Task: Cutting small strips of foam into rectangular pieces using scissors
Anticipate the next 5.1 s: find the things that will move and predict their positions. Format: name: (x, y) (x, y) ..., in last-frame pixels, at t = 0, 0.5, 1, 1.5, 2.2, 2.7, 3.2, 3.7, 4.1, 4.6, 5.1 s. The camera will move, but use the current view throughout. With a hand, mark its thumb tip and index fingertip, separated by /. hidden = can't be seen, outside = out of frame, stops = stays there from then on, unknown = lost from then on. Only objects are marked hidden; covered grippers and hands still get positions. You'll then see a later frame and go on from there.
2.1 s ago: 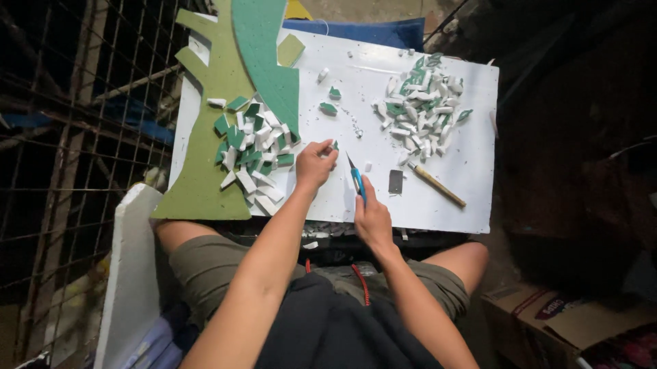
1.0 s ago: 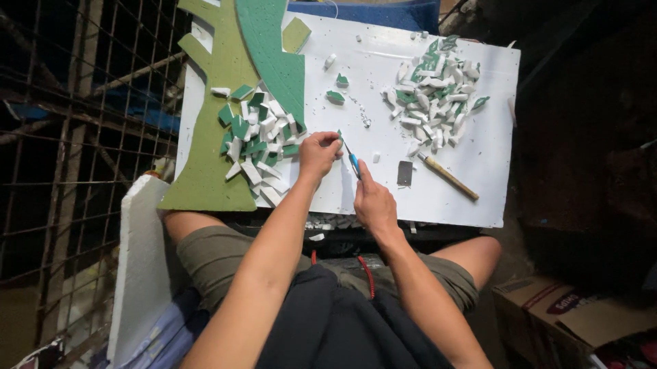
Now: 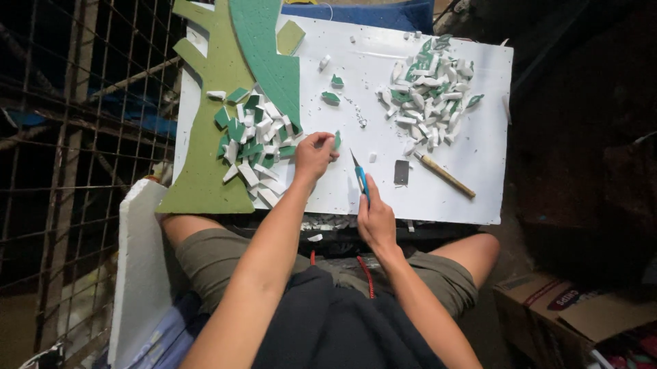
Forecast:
blue utility knife: (360, 176) (359, 170) (376, 135) (385, 153) (357, 181) (353, 175) (352, 172) (352, 170) (353, 169) (378, 167) (375, 138)
small green and white foam leaf piece: (337, 140) (336, 137) (350, 146) (343, 147) (341, 141) (339, 139) (340, 139) (341, 141) (342, 142) (339, 141) (347, 147)
left hand: (332, 140)/(333, 138) (341, 148)/(336, 138) (354, 157)/(347, 141) (349, 155)/(342, 138) (344, 148)/(336, 135) (342, 148)/(334, 134) (342, 149)/(337, 135) (343, 152)/(338, 137) (344, 153)/(340, 139) (343, 150)/(334, 136) (350, 152)/(346, 139)
right hand: (362, 199)/(365, 173) (355, 187)/(364, 168) (357, 149)/(368, 144) (363, 169)/(375, 162) (366, 178)/(356, 172) (359, 170)/(344, 167) (359, 166)/(343, 164) (358, 164)/(343, 162) (357, 162)/(342, 161) (374, 160)/(371, 172) (351, 141)/(367, 145)

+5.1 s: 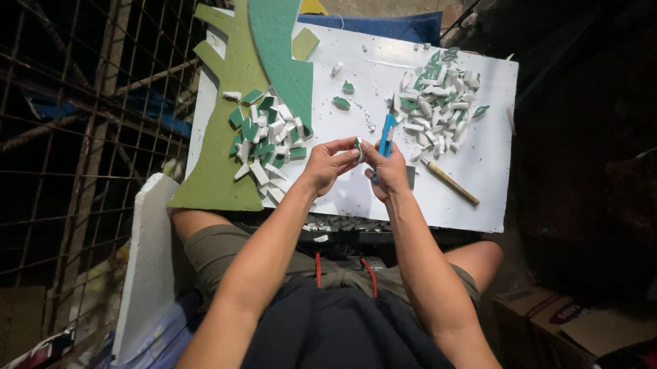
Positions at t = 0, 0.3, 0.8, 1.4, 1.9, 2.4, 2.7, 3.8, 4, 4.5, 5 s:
blue utility knife: (386, 139) (392, 148) (388, 177) (380, 169) (380, 170) (381, 171) (380, 169) (361, 163) stops
small green and white foam leaf piece: (358, 148) (362, 154) (349, 145) (353, 95) stops
small green and white foam block: hidden hidden hidden hidden (299, 186) (307, 186) (336, 161) (343, 141) stops
left hand: (360, 153)/(357, 139) (361, 156)/(358, 143) (353, 147)/(345, 133) (344, 108)/(339, 101) (306, 192)/(304, 177) (309, 193)/(304, 179) (331, 170)/(333, 143) (341, 140)/(339, 134) stops
right hand: (363, 142)/(377, 147) (371, 153)/(383, 154) (378, 187)/(383, 196) (373, 182)/(377, 193) (372, 183)/(377, 193) (373, 182)/(377, 192) (373, 182)/(378, 192) (360, 182)/(363, 161) (356, 182)/(357, 161) stops

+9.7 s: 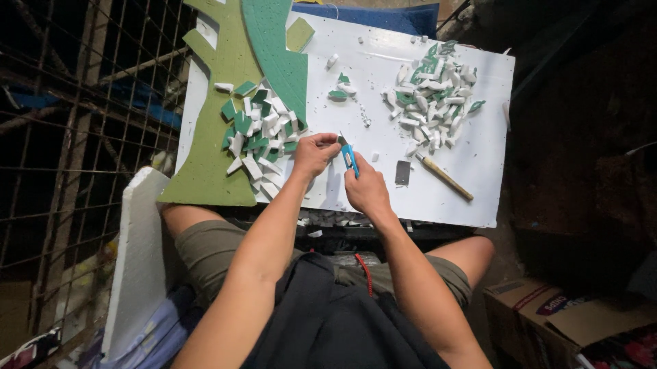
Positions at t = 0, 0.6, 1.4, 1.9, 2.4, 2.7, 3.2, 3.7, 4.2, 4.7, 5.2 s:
blue utility knife: (349, 158) (349, 155) (348, 153) (349, 154) (348, 153) (347, 153) (345, 155) (347, 151) (366, 149) (367, 141) (357, 162)
left hand: (340, 147)/(335, 138) (339, 140)/(337, 135) (338, 141)/(336, 135) (338, 145)/(338, 139) (339, 146)/(334, 137) (338, 146)/(336, 139) (338, 147)/(335, 139) (336, 147)/(333, 139) (335, 139)/(333, 134) (343, 157)/(339, 154) (341, 154)/(334, 148)
right hand: (347, 172)/(347, 154) (347, 171)/(350, 156) (349, 165)/(349, 152) (350, 167)/(348, 155) (350, 165)/(349, 153) (348, 166)/(347, 154) (346, 167)/(347, 154) (348, 160)/(349, 149) (364, 162)/(364, 158) (364, 147)/(366, 143) (357, 170)/(359, 163)

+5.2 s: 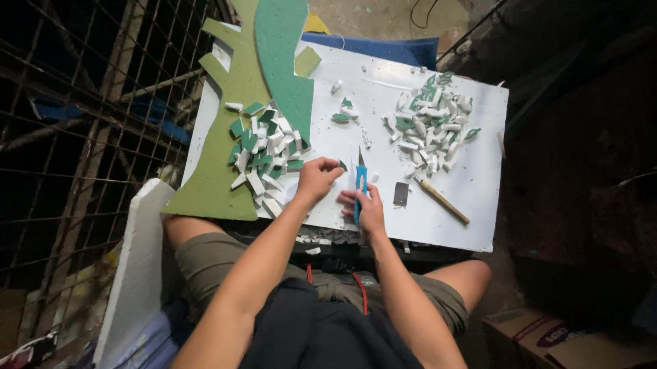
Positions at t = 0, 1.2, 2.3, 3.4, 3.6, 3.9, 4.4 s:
blue utility knife: (360, 181) (348, 181) (346, 180) (343, 178) (343, 179) (356, 187) (349, 186)
left hand: (344, 173)/(339, 167) (337, 164)/(333, 157) stops
right hand: (360, 189)/(362, 182) (352, 200)/(350, 175) (350, 199)/(349, 175) (345, 198)/(346, 175) (345, 199)/(346, 176) (356, 205)/(359, 183) (351, 196)/(353, 181)

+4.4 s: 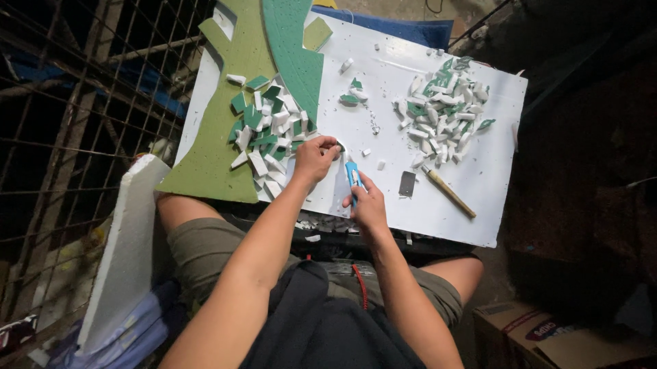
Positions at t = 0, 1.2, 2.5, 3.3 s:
blue utility knife: (352, 176) (361, 141) (352, 178) (353, 180)
right hand: (354, 188)/(356, 172) (351, 154)/(361, 145) (360, 175)/(349, 171) (356, 174)/(346, 172)

